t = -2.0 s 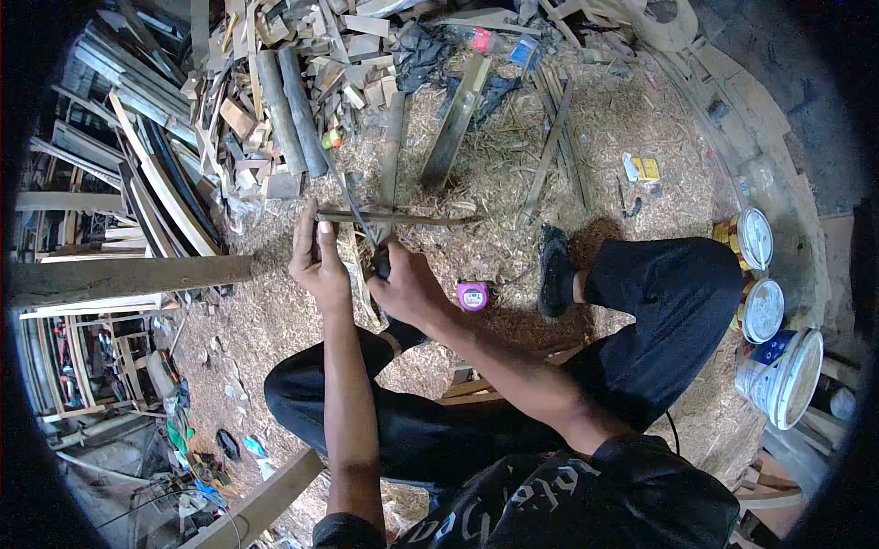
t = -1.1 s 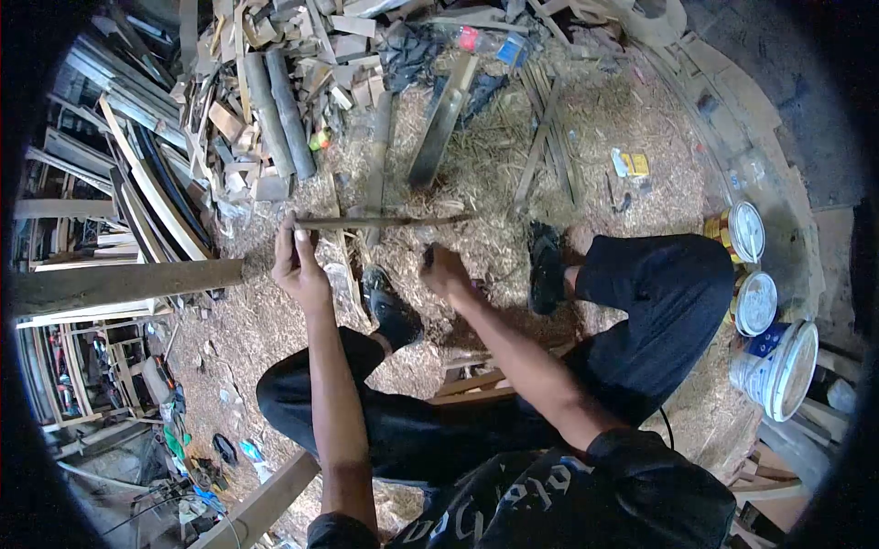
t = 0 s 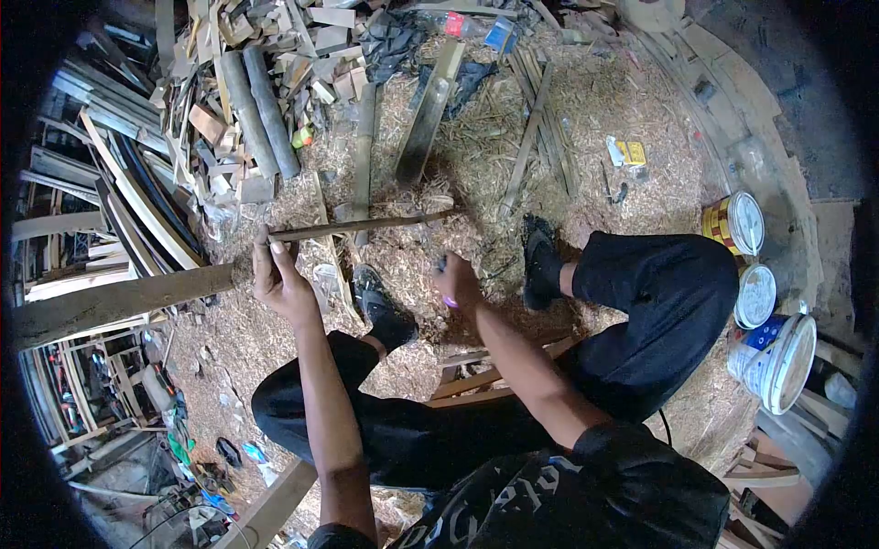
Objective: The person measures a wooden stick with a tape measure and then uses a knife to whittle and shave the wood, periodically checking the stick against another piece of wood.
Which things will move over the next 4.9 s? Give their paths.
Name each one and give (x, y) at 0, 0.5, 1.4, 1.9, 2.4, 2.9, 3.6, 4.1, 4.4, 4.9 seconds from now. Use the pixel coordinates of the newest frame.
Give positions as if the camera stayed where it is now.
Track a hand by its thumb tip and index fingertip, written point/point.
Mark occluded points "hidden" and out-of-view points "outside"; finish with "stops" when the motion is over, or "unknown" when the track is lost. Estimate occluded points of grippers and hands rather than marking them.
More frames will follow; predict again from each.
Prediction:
long knife with black handle: (435, 244) (459, 249) (455, 248) (459, 250) (385, 236) (403, 236) (437, 239) (435, 239) (452, 246) (443, 255)
left hand: (275, 245)/(265, 226) (272, 240)/(262, 223) (274, 229)/(266, 215) (273, 232)/(259, 215) (286, 248)/(273, 231) (285, 248)/(275, 234) (290, 245)/(276, 232) (285, 243)/(273, 230) (283, 238)/(268, 226) (291, 231)/(275, 215)
right hand: (435, 269)/(444, 265) (457, 278)/(468, 272) (454, 274)/(463, 269) (459, 277)/(469, 274) (394, 268)/(403, 260) (415, 268)/(425, 259) (436, 262)/(445, 257) (441, 267)/(452, 263) (452, 276)/(460, 270) (446, 281)/(457, 276)

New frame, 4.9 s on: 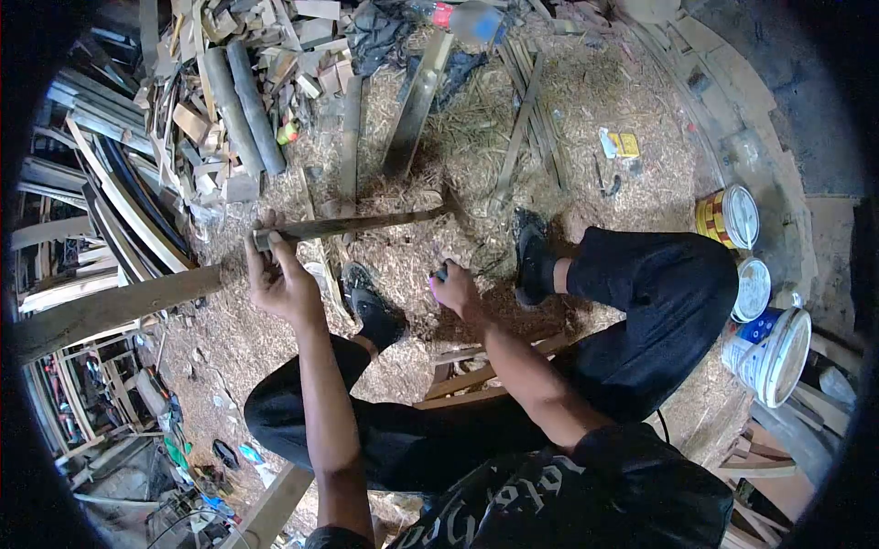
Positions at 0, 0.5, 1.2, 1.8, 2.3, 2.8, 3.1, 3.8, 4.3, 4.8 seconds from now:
flat wooden stick: (349, 224) (344, 229) (351, 227) (338, 218) (335, 220) (338, 221) (335, 225) (338, 221) (332, 227) (332, 233)
long knife with black handle: (433, 253) (453, 254) (435, 246) (408, 235) (446, 249) (446, 247) (403, 232) (452, 248) (435, 241) (366, 236)
left hand: (273, 237)/(256, 220) (273, 242)/(252, 224) (280, 241)/(267, 220) (273, 219)/(266, 209) (273, 220)/(269, 213) (267, 224)/(261, 217) (271, 224)/(270, 221) (269, 224)/(269, 222) (257, 241)/(247, 224) (271, 242)/(267, 226)
right hand: (437, 279)/(448, 273) (450, 282)/(462, 275) (435, 277)/(444, 267) (411, 273)/(422, 269) (444, 279)/(455, 272) (443, 278)/(454, 276) (404, 269)/(416, 263) (450, 280)/(462, 273) (434, 273)/(445, 272) (376, 268)/(384, 260)

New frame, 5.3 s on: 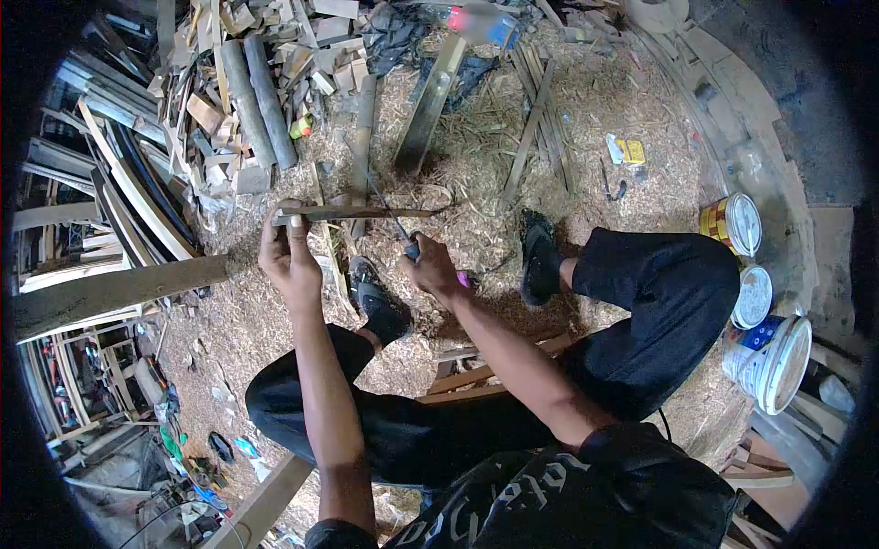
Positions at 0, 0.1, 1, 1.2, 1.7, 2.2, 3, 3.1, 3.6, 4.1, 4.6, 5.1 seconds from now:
long knife with black handle: (396, 221) (415, 231) (453, 242) (438, 238) (370, 218) (383, 213) (406, 222) (406, 223) (445, 239) (456, 244) (434, 237) (444, 244)
left hand: (294, 217)/(294, 205) (294, 219)/(294, 207) (294, 226)/(296, 216) (294, 225)/(297, 215) (291, 228)/(296, 222) (307, 219)/(312, 212) (299, 219)/(304, 213) (298, 222)/(304, 215) (299, 220)/(304, 214) (289, 209)/(293, 197) (270, 210)/(269, 199) (272, 204)/(271, 194)
right hand: (405, 256)/(416, 249) (419, 259)/(429, 255) (454, 272)/(463, 266) (444, 273)/(453, 265) (383, 255)/(389, 246) (403, 252)/(411, 251) (415, 254)/(426, 247) (415, 257)/(426, 249) (444, 269)/(457, 267) (459, 273)/(469, 268) (436, 267)/(445, 263) (443, 270)/(453, 263)

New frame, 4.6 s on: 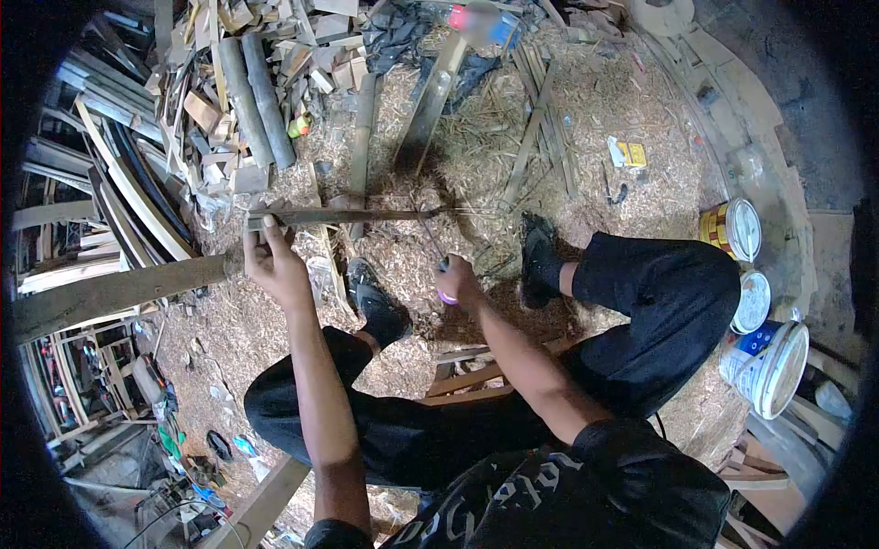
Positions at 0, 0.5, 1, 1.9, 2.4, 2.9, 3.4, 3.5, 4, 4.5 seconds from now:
long knife with black handle: (434, 240) (444, 247) (442, 250) (449, 246) (441, 247) (413, 242) (439, 245) (457, 248) (445, 243) (444, 241)
left hand: (268, 219)/(266, 206) (270, 212)/(269, 201) (285, 206)/(275, 192) (277, 213)/(269, 200) (275, 214)/(263, 203) (276, 224)/(265, 212) (286, 230)/(276, 218) (288, 231)/(277, 220) (285, 222)/(276, 218) (288, 217)/(283, 218)
right hand: (435, 270)/(445, 267) (442, 273)/(453, 266) (440, 277)/(451, 272) (447, 275)/(457, 271) (441, 272)/(448, 266) (430, 271)/(439, 265) (434, 268)/(445, 261) (456, 276)/(467, 268) (441, 272)/(450, 260) (442, 266)/(450, 259)

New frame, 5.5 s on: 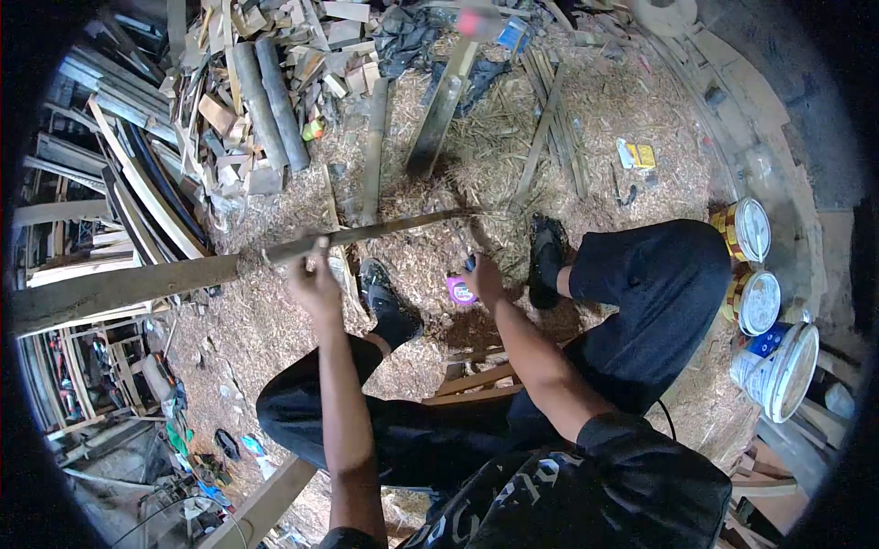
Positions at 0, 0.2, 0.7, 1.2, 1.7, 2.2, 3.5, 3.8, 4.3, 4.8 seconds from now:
flat wooden stick: (361, 233) (363, 244) (353, 251) (382, 211) (385, 187) (357, 204) (355, 224) (340, 226) (344, 228) (348, 224)
long knife with black handle: (464, 244) (459, 233) (455, 200) (487, 128) (395, 70) (321, 121) (392, 149) (361, 205) (382, 233) (387, 228)
left hand: (323, 242)/(309, 231) (362, 247)/(361, 247) (346, 248)/(360, 249) (351, 241)/(368, 244) (355, 196)/(353, 186) (364, 194)/(364, 179) (303, 183)/(285, 165) (306, 195)/(292, 179) (294, 209)/(286, 204) (310, 203)/(297, 199)
right hand: (461, 270)/(475, 257) (451, 252)/(463, 250) (438, 215)/(448, 223) (448, 158)/(464, 159) (396, 140)/(408, 124) (365, 177)/(368, 161) (398, 201)/(407, 196) (372, 257)/(382, 243) (388, 276)/(398, 255) (390, 269)/(402, 256)

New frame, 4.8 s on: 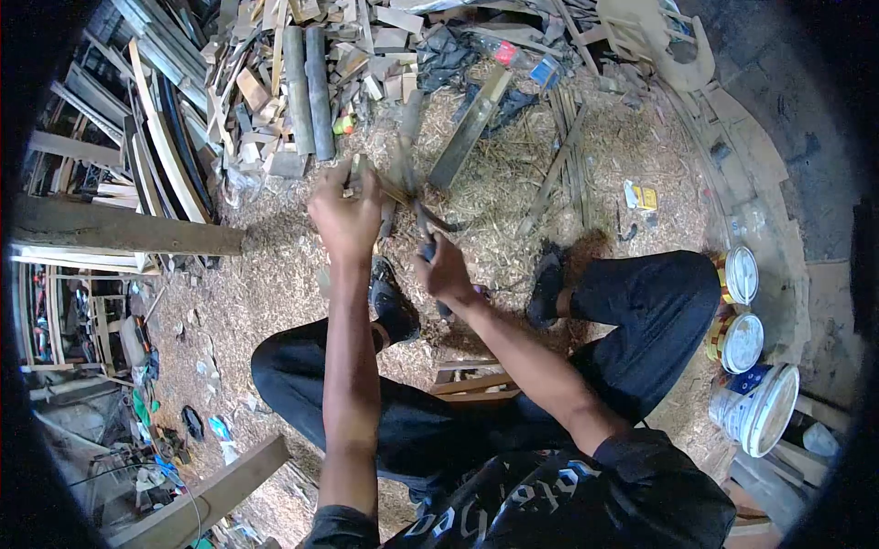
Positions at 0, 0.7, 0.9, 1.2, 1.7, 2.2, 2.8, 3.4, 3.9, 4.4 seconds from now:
long knife with black handle: (419, 215) (443, 242) (432, 223) (424, 216) (423, 214) (421, 217) (408, 211) (427, 209) stops
left hand: (369, 168)/(355, 164) (365, 178)/(353, 172) (379, 177)/(361, 168) (377, 170)/(363, 165) (375, 176)/(369, 171) (367, 175)/(362, 169) (372, 174)/(363, 172) (391, 171)/(381, 148) stops
right hand: (416, 254)/(427, 245) (440, 264)/(446, 257) (430, 261)/(441, 259) (422, 256)/(431, 253) (422, 253)/(427, 250) (422, 258)/(429, 252) (410, 259)/(417, 244) (427, 256)/(442, 246) (431, 251)/(438, 251) (431, 254)/(440, 253)

